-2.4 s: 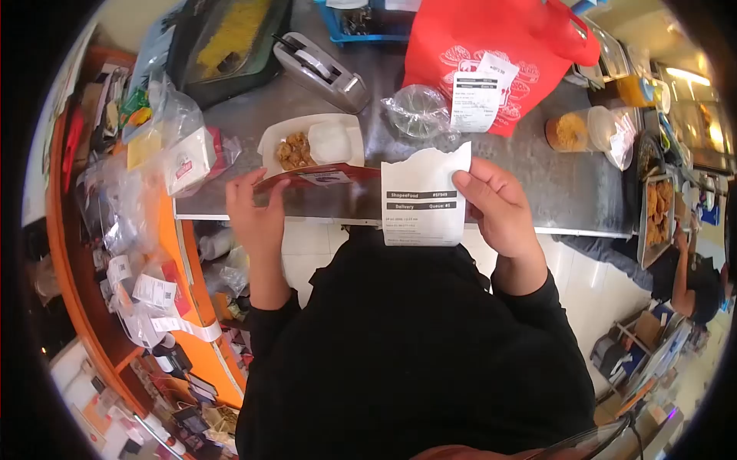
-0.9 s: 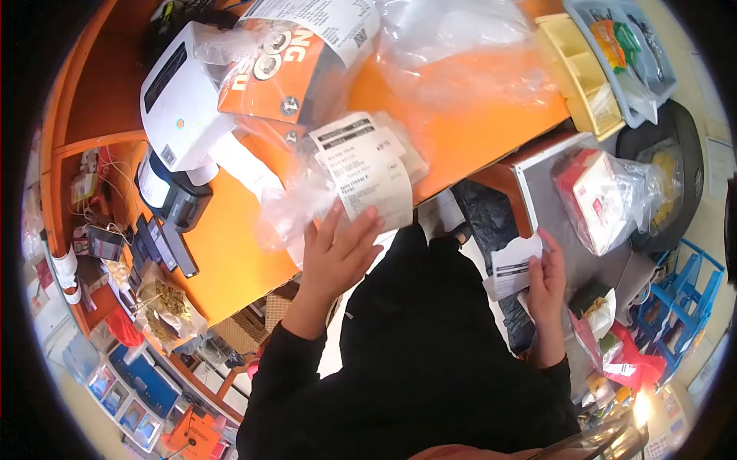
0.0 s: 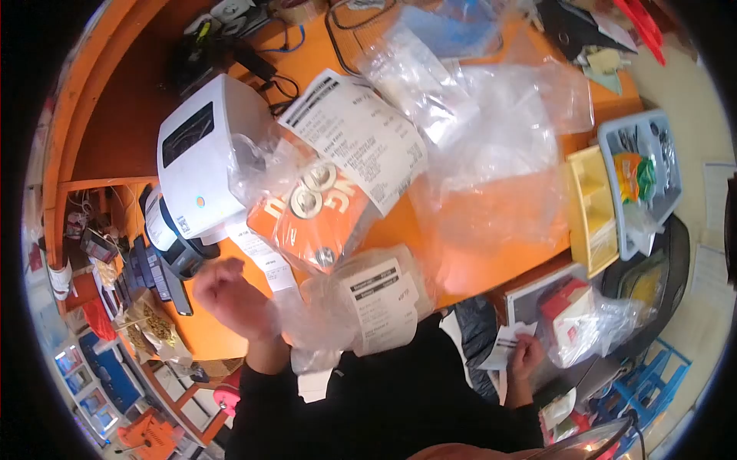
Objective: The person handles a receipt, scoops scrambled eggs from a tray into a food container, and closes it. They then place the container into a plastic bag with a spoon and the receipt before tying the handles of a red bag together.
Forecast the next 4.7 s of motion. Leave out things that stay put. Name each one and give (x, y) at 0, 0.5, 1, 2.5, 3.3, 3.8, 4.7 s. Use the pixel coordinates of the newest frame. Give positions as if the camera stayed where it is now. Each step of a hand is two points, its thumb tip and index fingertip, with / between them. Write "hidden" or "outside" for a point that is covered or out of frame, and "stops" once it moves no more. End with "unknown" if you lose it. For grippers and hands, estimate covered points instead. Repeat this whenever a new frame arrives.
bagged red and white meal box with receipt: (363, 305) (363, 305) (363, 305) (363, 305) (363, 305) (363, 305) (171, 403)
bagged orange meal box with receipt: (328, 190) (328, 190) (334, 185) (351, 238) (353, 241) (346, 234) (346, 234)
left hand: (220, 309)/(218, 268) (282, 220)/(260, 202) (296, 180)/(289, 173) (318, 222)/(307, 211) (317, 234)/(306, 227) (291, 287)/(261, 277) unknown
right hand: (522, 341)/(519, 337) (519, 342)/(518, 337) (517, 341)/(517, 336) (519, 343)/(518, 337) (521, 340)/(531, 326) stops

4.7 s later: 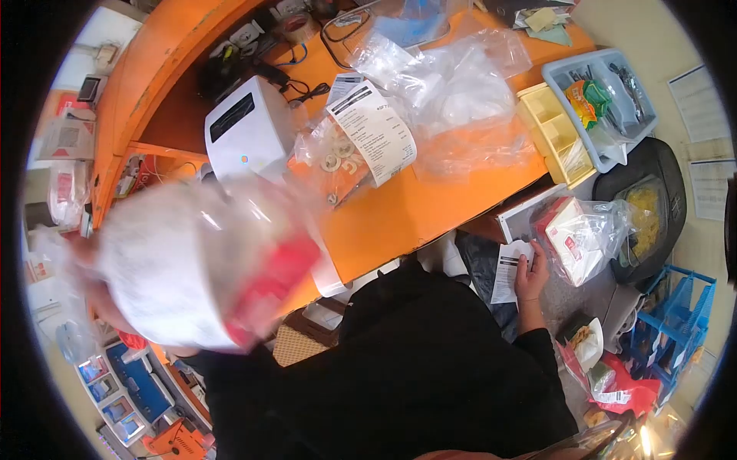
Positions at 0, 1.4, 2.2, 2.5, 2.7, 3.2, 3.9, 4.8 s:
white delivery receipt: (510, 270) (511, 270) (511, 275) (553, 284) (602, 324) (615, 372) (621, 419) (645, 417)
paper food container with chicken and rice: (585, 344) (585, 344) (585, 344) (585, 344) (585, 344) (585, 344) hidden (583, 374)
bagged red and white meal box with receipt: (207, 264) (139, 12) hidden hidden hidden hidden hidden hidden
left hand: (114, 218)/(119, 209) (314, 133)/(309, 151) unknown
right hand: (524, 256)/(534, 242) (528, 255)/(533, 244) (530, 257)/(534, 248) (559, 294)/(564, 285) (588, 341)/(616, 326) (616, 390)/(639, 361) (624, 428)/(647, 405) (579, 413)/(583, 407)

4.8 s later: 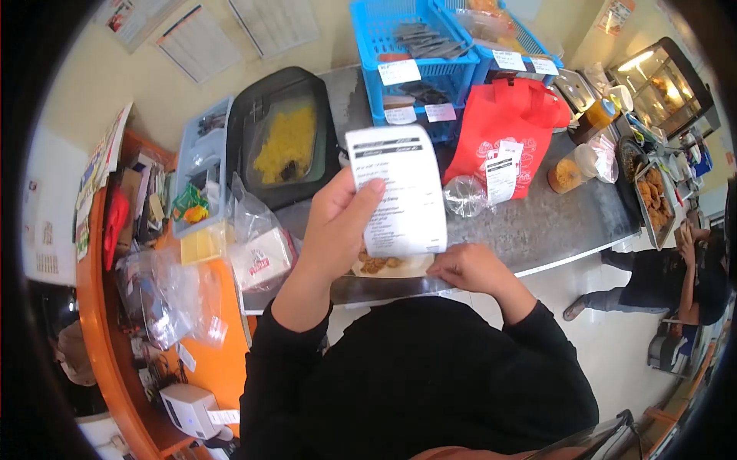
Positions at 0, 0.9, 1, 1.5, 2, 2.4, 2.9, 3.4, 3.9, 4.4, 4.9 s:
white delivery receipt: (398, 192) (266, 231) (266, 230) (291, 226) (308, 236) (335, 235) (433, 212) (461, 205) (455, 208) (452, 200) (383, 200)
paper food container with chicken and rice: (394, 263) (385, 255) (385, 255) (385, 255) (385, 255) (397, 257) (412, 277) (421, 274) (413, 280) (413, 267) (413, 267)
orange sauce packet: hidden hidden hidden (410, 152) (396, 274) stops
left hand: (376, 183)/(392, 164) (245, 232)/(257, 217) (246, 232)/(260, 215) (270, 225)/(287, 206) (285, 232)/(301, 214) (314, 221)/(327, 205) (409, 203)/(419, 191) (443, 193)/(448, 180) (435, 194)/(441, 182) (431, 186)/(439, 175) (369, 203)/(380, 186)
right hand: (441, 283)/(437, 272) (394, 55)/(402, 46) (393, 53)/(401, 49) (374, 163)/(382, 108) (417, 254)/(422, 225) (424, 293)/(425, 268) (464, 277)/(460, 269) (481, 273)/(476, 252) (479, 273)/(472, 254) (500, 203)/(509, 177) (438, 231)/(432, 225)

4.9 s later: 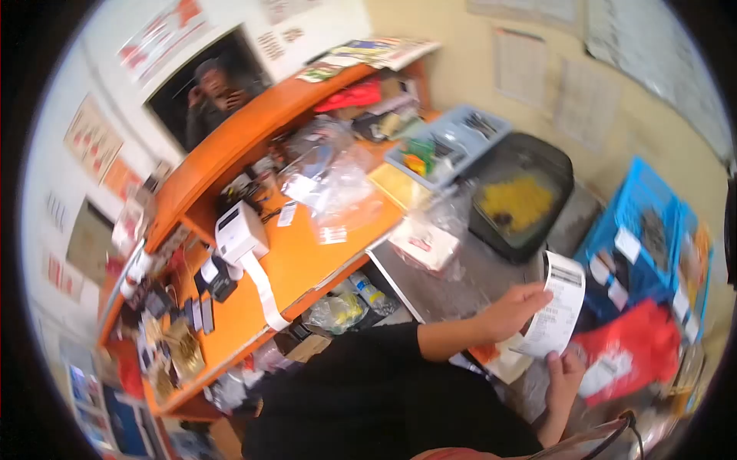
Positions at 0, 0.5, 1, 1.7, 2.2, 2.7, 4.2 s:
white delivery receipt: (555, 306) (495, 262) (556, 279) (584, 314) (589, 329) (606, 346) (550, 261)
left hand: (549, 299)/(561, 297) (484, 251)/(504, 246) (550, 267)/(574, 269) (582, 305)/(598, 306) (586, 320)/(601, 316) (608, 343)/(613, 338) (545, 254)/(551, 245)
right hand: (552, 356)/(550, 350) (515, 347)/(515, 339) (570, 380)/(568, 375) (573, 397)/(573, 392) (650, 432)/(652, 425) (667, 429)/(668, 423) (685, 335)/(684, 339)

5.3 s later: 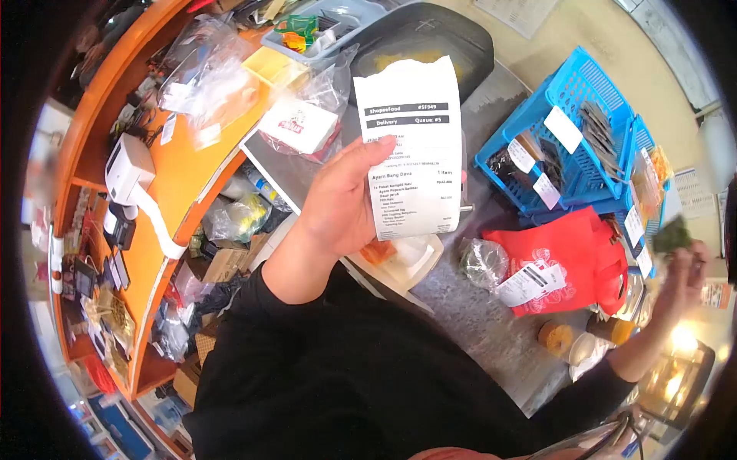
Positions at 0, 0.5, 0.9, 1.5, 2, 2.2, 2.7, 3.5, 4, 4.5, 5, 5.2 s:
white delivery receipt: (411, 149) (282, 85) (215, 76) (243, 62) (268, 55) (301, 88) (347, 149) (387, 146) stops
green sauce packet: (670, 236) (379, 235) stops
black mesh food cover: (426, 52) (426, 52) (411, 64) (405, 21) outside stops
small metal scoop: (397, 90) (397, 90) (397, 90) (397, 90) (397, 90) (395, 90) (403, 80) (410, 107) (398, 91) (405, 96) stops
left hand: (388, 135)/(436, 129) (257, 83)/(296, 71) (202, 65)/(223, 54) (234, 54)/(253, 48) (262, 47)/(277, 52) (299, 74)/(309, 86) (355, 139)/(372, 116) (393, 134)/(395, 119) (387, 134)/(383, 102) (391, 136)/(390, 106) (391, 137)/(391, 99) (391, 138)/(389, 98)
right hand: (681, 255)/(687, 246) (420, 176)/(432, 150) (392, 134)/(392, 134) (442, 64)/(433, 68) (409, 4)/outside (387, 102)/(394, 98) (402, 89)/(403, 81) (414, 100)/(417, 102) (396, 99)/(400, 98) (402, 93)/(412, 93) (392, 96)/(414, 92) (395, 93)/(416, 93)

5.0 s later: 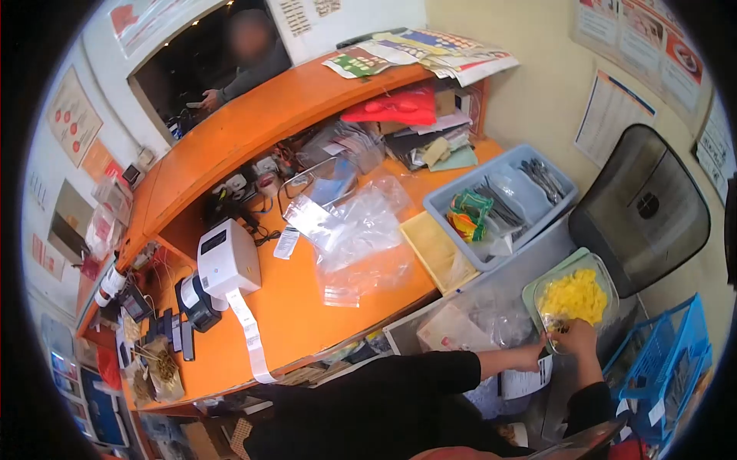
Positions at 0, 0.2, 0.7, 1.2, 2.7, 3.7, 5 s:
white delivery receipt: (526, 377) (525, 377) (522, 391) (506, 395) (505, 393) (521, 370) (510, 383)
small metal scoop: (557, 327) (557, 324) (562, 328) (571, 330) (578, 350) (558, 330) (572, 350)
left hand: (535, 371)/(543, 328) (533, 369)/(542, 326) (520, 385)/(536, 348) (503, 389)/(513, 350) (514, 383)/(528, 342) (525, 359)/(544, 319) (501, 387)/(516, 377)
right hand: (551, 337)/(568, 334) (554, 333)/(568, 332) (563, 330)/(574, 339) (580, 329)/(580, 345) (581, 377)/(584, 370) (573, 336)/(572, 336) (579, 369)/(579, 361)

